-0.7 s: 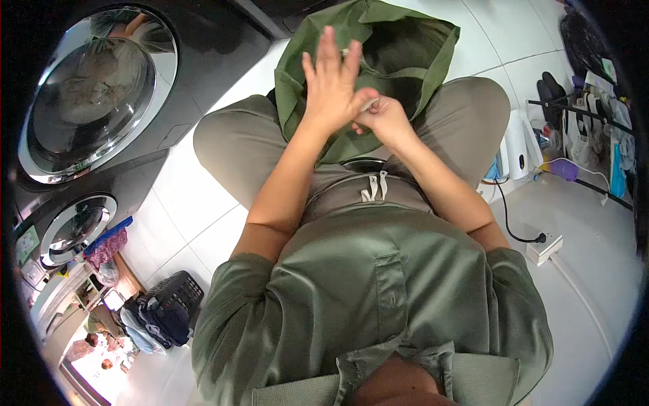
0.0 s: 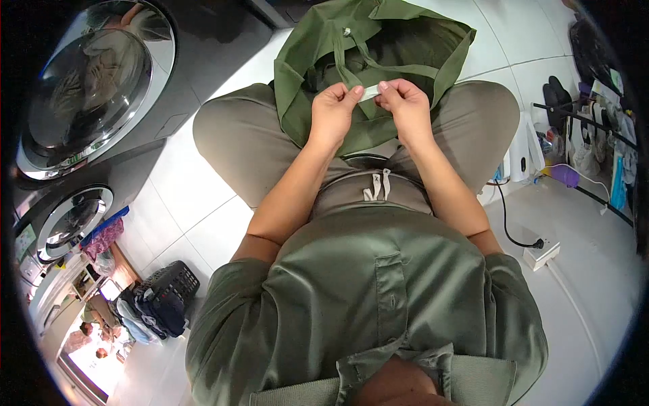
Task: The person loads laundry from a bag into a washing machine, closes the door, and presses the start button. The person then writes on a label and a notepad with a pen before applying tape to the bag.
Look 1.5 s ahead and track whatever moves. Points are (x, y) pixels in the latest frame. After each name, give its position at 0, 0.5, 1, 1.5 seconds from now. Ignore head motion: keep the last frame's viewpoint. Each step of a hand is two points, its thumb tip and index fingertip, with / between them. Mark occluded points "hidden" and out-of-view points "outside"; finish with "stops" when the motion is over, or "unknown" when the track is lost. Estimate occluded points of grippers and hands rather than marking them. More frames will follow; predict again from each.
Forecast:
left hand: (361, 86)/(357, 100) (352, 82)/(355, 92) (352, 83)/(354, 87) (361, 83)/(362, 81)

